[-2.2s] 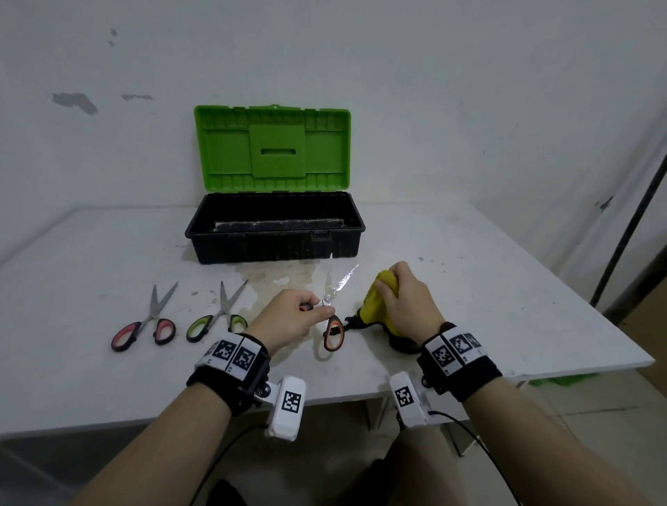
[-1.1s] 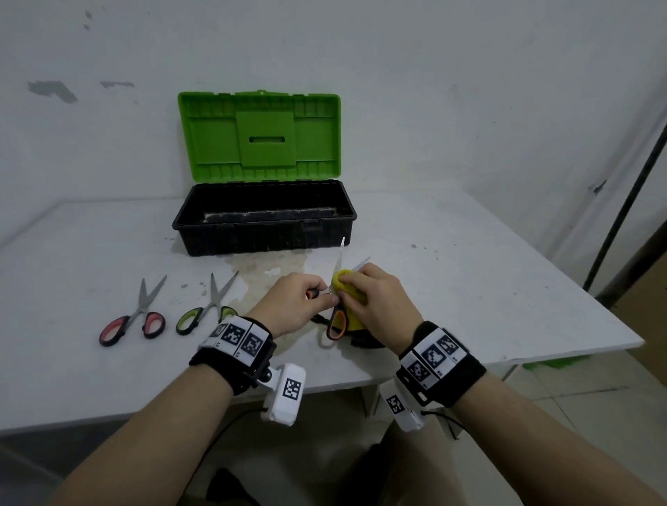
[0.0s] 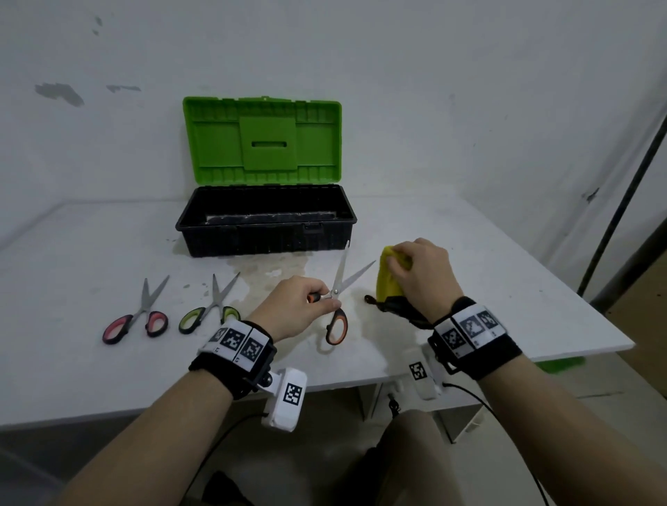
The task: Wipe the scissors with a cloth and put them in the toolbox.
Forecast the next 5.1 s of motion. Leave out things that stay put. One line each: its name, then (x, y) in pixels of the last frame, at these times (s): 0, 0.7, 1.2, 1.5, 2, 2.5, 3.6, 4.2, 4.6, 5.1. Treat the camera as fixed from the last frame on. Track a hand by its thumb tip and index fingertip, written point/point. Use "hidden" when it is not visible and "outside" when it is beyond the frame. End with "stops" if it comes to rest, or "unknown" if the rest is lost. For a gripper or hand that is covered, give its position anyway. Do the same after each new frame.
orange-handled scissors: (335, 294) (336, 298) (327, 293) (322, 282) (324, 287) (313, 293) (322, 278) (324, 281) (319, 277) (327, 275)
yellow and black cloth: (390, 284) (391, 290) (393, 296) (392, 295) (392, 297) (392, 296) (370, 304) (368, 306) (369, 310) (358, 302)
left hand: (340, 299)/(330, 311) (340, 304)/(334, 314) (321, 296)/(320, 295) (323, 285)/(314, 281) (310, 285)/(310, 281) (302, 277)/(310, 282) (302, 275)/(300, 278) (320, 274)/(330, 279) (315, 265)/(322, 278) (324, 272)/(328, 278)
right hand: (391, 257)/(389, 255) (396, 266)/(397, 263) (396, 268)/(395, 262) (396, 267)/(395, 261) (396, 269)/(395, 263) (395, 269)/(393, 263) (369, 279)/(366, 271) (369, 279)/(366, 273) (368, 283)/(366, 278) (354, 281)/(355, 267)

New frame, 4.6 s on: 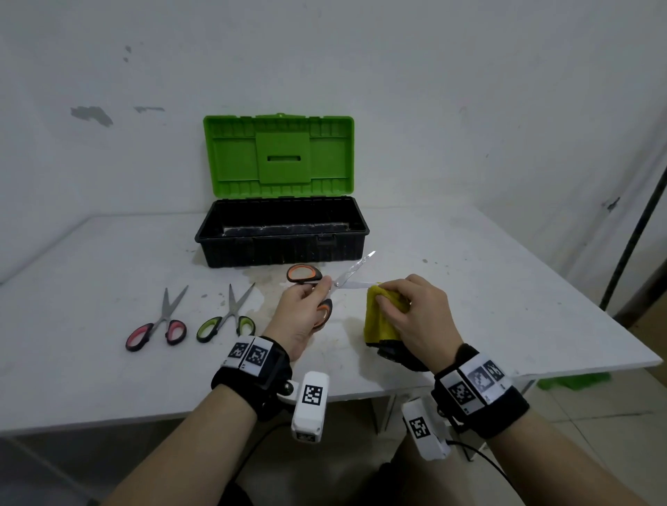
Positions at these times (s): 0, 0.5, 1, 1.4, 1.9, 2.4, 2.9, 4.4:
orange-handled scissors: (331, 288) (339, 286) (345, 289) (338, 288) (342, 290) (344, 292) (343, 294) (330, 298)
yellow and black cloth: (381, 321) (371, 313) (380, 294) (363, 315) (386, 298) (389, 291) (390, 294) (357, 322)
left hand: (328, 276)/(335, 289) (336, 283)/(340, 288) (342, 286)/(346, 297) (346, 287)/(349, 303) (340, 287)/(342, 304) (341, 287)/(341, 308) (339, 290)/(340, 311) (310, 277)/(325, 298)
right hand: (380, 294)/(378, 289) (366, 292)/(367, 279) (383, 268)/(384, 267) (360, 288)/(360, 280) (385, 272)/(384, 269) (391, 264)/(392, 264) (395, 267)/(395, 266) (345, 296)/(347, 294)

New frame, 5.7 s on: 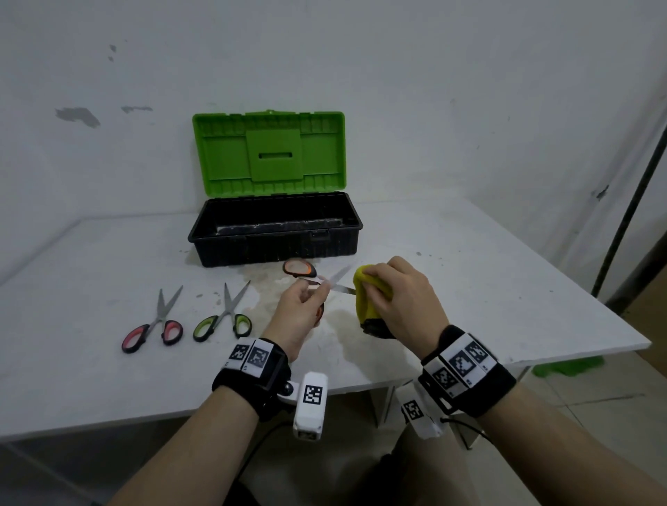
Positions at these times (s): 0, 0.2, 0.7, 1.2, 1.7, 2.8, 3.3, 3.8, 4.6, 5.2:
orange-handled scissors: (326, 284) (318, 284) (334, 287) (341, 295) (343, 296) (345, 300) (351, 307) (339, 302) (341, 328) (349, 324)
yellow and black cloth: (368, 302) (368, 299) (375, 301) (365, 312) (380, 289) (365, 307) (367, 313) (381, 299) (358, 316) (363, 317)
left hand: (327, 281)/(330, 288) (319, 279)/(322, 280) (331, 286)/(323, 283) (339, 292)/(338, 299) (340, 295)/(337, 304) (341, 297)/(340, 305) (348, 302)/(346, 311) (332, 302)/(335, 306) (344, 315)/(340, 324) (347, 309)/(345, 322)
right hand: (366, 282)/(364, 274) (366, 279)/(364, 270) (374, 281)/(372, 272) (359, 294)/(360, 284) (378, 268)/(380, 266) (360, 286)/(363, 284) (362, 292)/(365, 288) (379, 275)/(380, 274) (342, 300)/(340, 297) (346, 297)/(350, 295)

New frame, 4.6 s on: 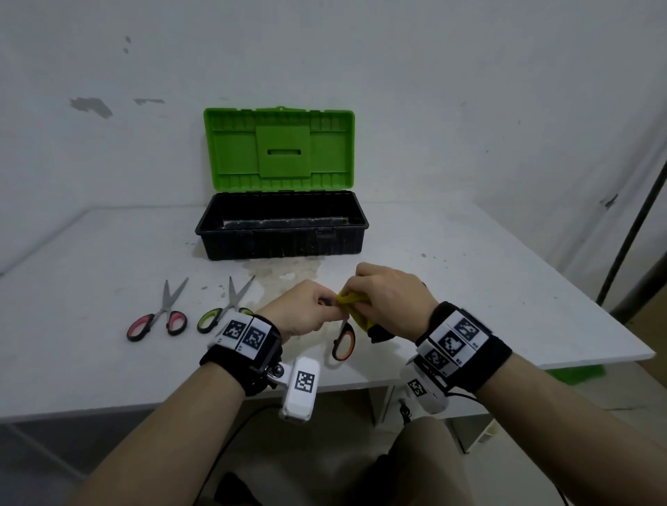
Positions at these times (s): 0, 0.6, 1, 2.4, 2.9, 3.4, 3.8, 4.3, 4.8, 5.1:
orange-handled scissors: (344, 326) (353, 322) (343, 306) (350, 308) (347, 328) (348, 328) (349, 316) (347, 314) (348, 310) (353, 322)
yellow and black cloth: (362, 314) (367, 315) (376, 289) (376, 283) (362, 327) (365, 335) (373, 333) (384, 324) (373, 340) (376, 330)
left hand: (348, 312)/(343, 321) (351, 307)/(349, 319) (343, 302)/(343, 315) (348, 302)/(349, 316) (335, 303)/(332, 304) (336, 305)/(330, 307) (327, 302)/(332, 300) (329, 305)/(338, 305) (343, 299)/(349, 311) (345, 301)/(351, 315)
right hand: (347, 297)/(344, 294) (351, 294)/(355, 292) (368, 265)/(375, 264) (370, 257)/(372, 255) (347, 301)/(347, 302) (348, 315)/(346, 315) (356, 312)/(356, 315) (365, 300)/(367, 300) (348, 318)/(347, 315) (353, 308)/(355, 308)

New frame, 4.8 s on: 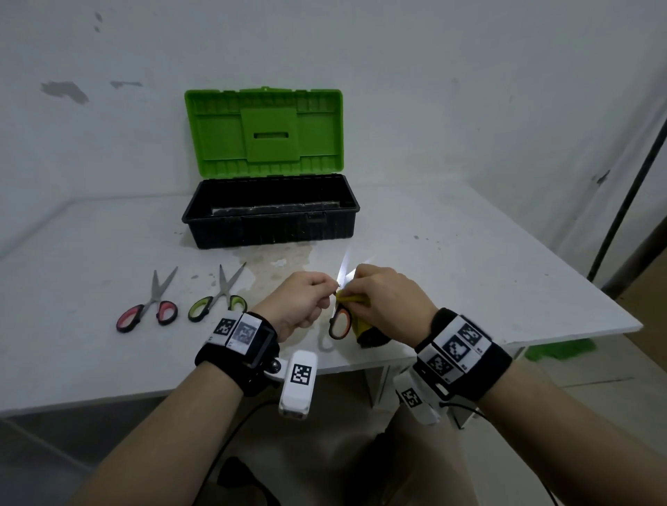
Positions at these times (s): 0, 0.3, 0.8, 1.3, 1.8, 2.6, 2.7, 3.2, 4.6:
orange-handled scissors: (340, 293) (345, 305) (339, 287) (343, 292) (334, 271) (343, 255) (346, 253) (353, 251) (309, 177)
yellow and black cloth: (364, 321) (366, 311) (378, 296) (363, 320) (407, 285) (433, 275) stops
left hand: (334, 283)/(341, 294) (337, 285)/(342, 299) (331, 282)/(335, 297) (339, 282)/(340, 297) (326, 268)/(331, 280) (329, 255)/(338, 253) (328, 256)/(337, 251) (327, 272)/(333, 268) (196, 182)/(186, 186)
right hand: (339, 302)/(338, 299) (344, 291)/(347, 291) (364, 273)/(364, 273) (343, 300)/(340, 296) (398, 259)/(398, 261) (352, 271)/(355, 277) (354, 275)/(354, 283) (363, 269)/(362, 278) (302, 184)/(322, 194)

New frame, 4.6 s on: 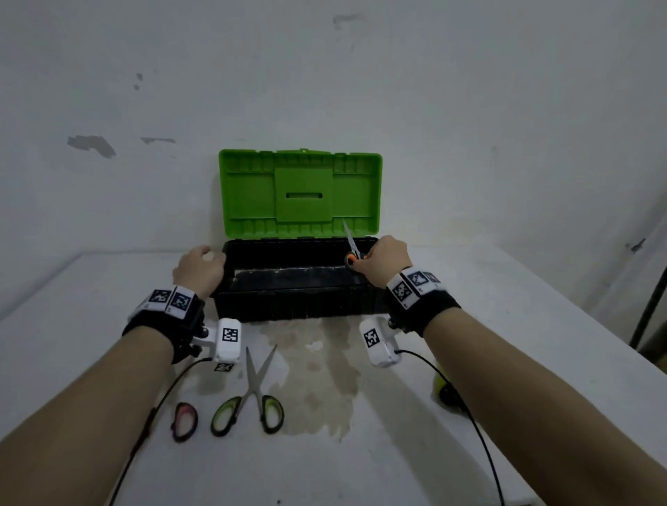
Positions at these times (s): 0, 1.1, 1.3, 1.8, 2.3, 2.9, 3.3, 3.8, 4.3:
yellow and black cloth: (447, 391) (447, 391) (447, 391) (447, 391) (462, 390) (446, 396) (424, 422) (422, 429) (414, 437)
green-handled scissors: (253, 390) (253, 390) (253, 390) (256, 391) (283, 374) (339, 391) (355, 384) (365, 390) (382, 399)
left hand: (228, 252)/(213, 251) (220, 259)/(222, 266) (221, 260)/(218, 267) (252, 393)/(234, 400) (267, 393)/(263, 386) (346, 392)/(338, 409) (363, 390)/(350, 407) (374, 396)/(362, 412) (392, 404)/(379, 420)
right hand: (347, 257)/(368, 269) (328, 285)/(332, 279) (326, 278)/(336, 274) (419, 340)/(425, 335) (456, 376)/(469, 369) (436, 354)/(450, 365) (425, 376)/(418, 370) (416, 367)/(418, 359) (389, 388)/(386, 379)

